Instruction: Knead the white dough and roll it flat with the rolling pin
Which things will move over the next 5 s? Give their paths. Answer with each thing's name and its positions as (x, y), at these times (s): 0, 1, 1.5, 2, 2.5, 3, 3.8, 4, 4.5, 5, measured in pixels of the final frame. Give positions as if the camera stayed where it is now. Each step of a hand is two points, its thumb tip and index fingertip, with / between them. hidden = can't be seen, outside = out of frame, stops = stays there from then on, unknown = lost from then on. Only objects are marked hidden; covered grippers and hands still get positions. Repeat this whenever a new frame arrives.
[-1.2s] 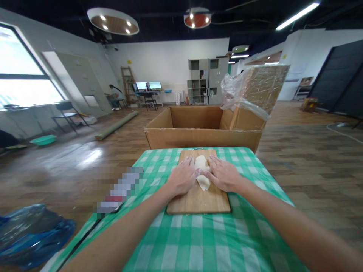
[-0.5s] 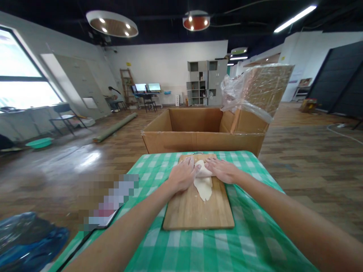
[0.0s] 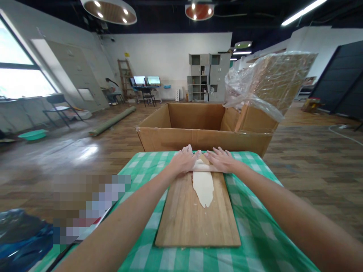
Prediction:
wooden rolling pin: (203, 168) (201, 188) (202, 184) (199, 168) (200, 168) (198, 178) (195, 184) (199, 177) (201, 166) (201, 163)
left hand: (197, 157)/(198, 152) (196, 195)/(194, 175) (197, 191)/(193, 175) (189, 165)/(191, 158) (193, 159)/(192, 151) (195, 172)/(190, 159) (195, 189)/(188, 171) (197, 172)/(191, 161) (195, 156)/(197, 151) (192, 153)/(195, 147)
right hand: (206, 159)/(204, 153) (208, 196)/(209, 170) (208, 188)/(205, 168) (197, 157)/(197, 150) (201, 157)/(200, 151) (203, 176)/(205, 163) (203, 193)/(204, 172) (205, 174)/(205, 162) (205, 153)/(207, 146) (205, 153)/(201, 151)

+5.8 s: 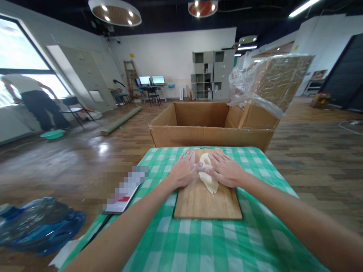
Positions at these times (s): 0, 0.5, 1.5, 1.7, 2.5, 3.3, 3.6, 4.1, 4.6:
white dough: (207, 173) (205, 169) (208, 175) (206, 174) (204, 171) (206, 174) (207, 174) (206, 189) (207, 189)
wooden rolling pin: (205, 167) (202, 175) (207, 157) (207, 158) (200, 169) (202, 169) (222, 150) (219, 151) (209, 172)
left hand: (200, 164)/(196, 155) (205, 188)/(196, 168) unknown
right hand: (207, 171)/(208, 156) (210, 187)/(208, 167) (208, 143)/(205, 143) (209, 147)/(206, 145) (202, 171)/(207, 157) (217, 173)/(218, 172) (230, 163)/(232, 162) (228, 164)/(230, 164) (216, 177)/(219, 175)

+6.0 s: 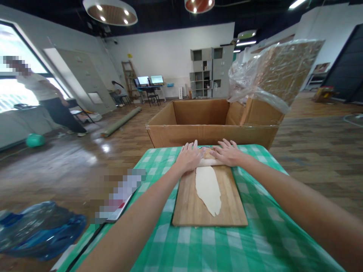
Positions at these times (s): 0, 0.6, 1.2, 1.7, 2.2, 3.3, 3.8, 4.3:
white dough: (208, 188) (208, 192) (206, 189) (206, 189) (206, 188) (201, 190) stops
wooden rolling pin: (208, 162) (210, 174) (207, 164) (207, 158) (206, 157) (206, 173) (204, 159) (205, 155)
left hand: (203, 153)/(203, 146) (203, 168)/(198, 154) (199, 157)/(200, 149) (198, 151)/(200, 145) (198, 147)/(200, 142) (201, 166)/(200, 160) (198, 150)/(200, 144) (198, 144)/(200, 139)
right hand: (212, 154)/(212, 148) (215, 171)/(217, 159) (209, 157)/(212, 147) (210, 149)/(208, 146) (212, 148)/(208, 146) (212, 170)/(214, 161) (209, 150)/(212, 144) unknown

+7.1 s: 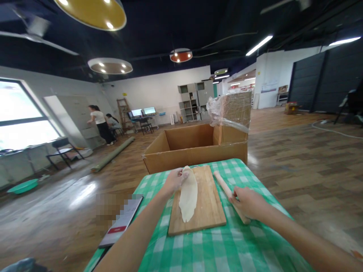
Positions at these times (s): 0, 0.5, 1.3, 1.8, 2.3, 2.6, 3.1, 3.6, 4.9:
white dough: (188, 194) (193, 174) (196, 199) (195, 198) (193, 198) (194, 200) (194, 209) (196, 195) (190, 191)
wooden rolling pin: (229, 193) (237, 218) stops
left hand: (192, 176)/(189, 178) (194, 188)/(197, 184) (191, 181)/(193, 184) (189, 181)/(191, 181) (190, 183)/(192, 181) (188, 181)/(192, 181) (189, 181)/(191, 182) (196, 192)/(197, 190) (188, 181)/(190, 181)
right hand: (232, 196)/(237, 199) (200, 165)/(193, 177) (192, 179)/(192, 182) (192, 182)/(194, 185) (192, 184)/(191, 182) (191, 185)/(192, 188) (188, 183)/(192, 190) (195, 176)/(196, 177) (196, 182)/(189, 179)

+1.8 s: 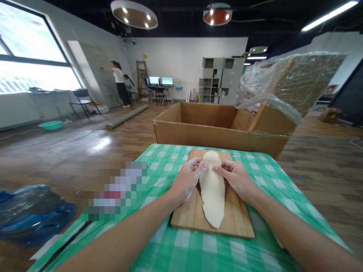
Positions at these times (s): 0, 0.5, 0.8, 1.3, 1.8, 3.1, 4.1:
white dough: (213, 189) (211, 188) (211, 191) (211, 203) (215, 185) (208, 177) (213, 182)
left hand: (210, 165)/(210, 165) (211, 168)/(211, 165) (209, 164)/(212, 165) (210, 165)/(210, 167) (220, 183)/(218, 179) (208, 164)/(209, 164) (210, 167)/(213, 168)
right hand: (214, 168)/(212, 171) (214, 169)/(209, 165) (212, 171)/(210, 174) (210, 168)/(212, 177) (219, 161)/(218, 162) (220, 169)/(210, 162) (214, 168)/(215, 174)

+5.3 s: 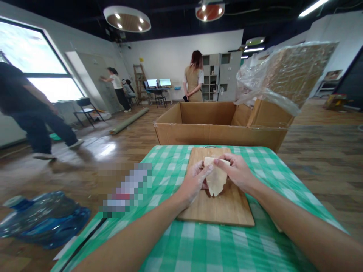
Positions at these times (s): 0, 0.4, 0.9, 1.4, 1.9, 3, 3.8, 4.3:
white dough: (216, 176) (211, 180) (211, 182) (211, 183) (208, 179) (214, 185) (213, 174) (211, 176)
left hand: (215, 167)/(215, 169) (209, 163)/(210, 166) (211, 166)/(212, 165) (209, 164)/(211, 167) (203, 158)/(207, 166) (219, 174)/(216, 178) (211, 169)/(214, 169) (211, 167)/(210, 168)
right hand: (215, 161)/(218, 168) (212, 165)/(216, 175) (213, 165)/(214, 174) (213, 165)/(216, 174) (213, 162)/(220, 178) (213, 163)/(220, 175) (213, 163)/(216, 175) (214, 164)/(214, 171)

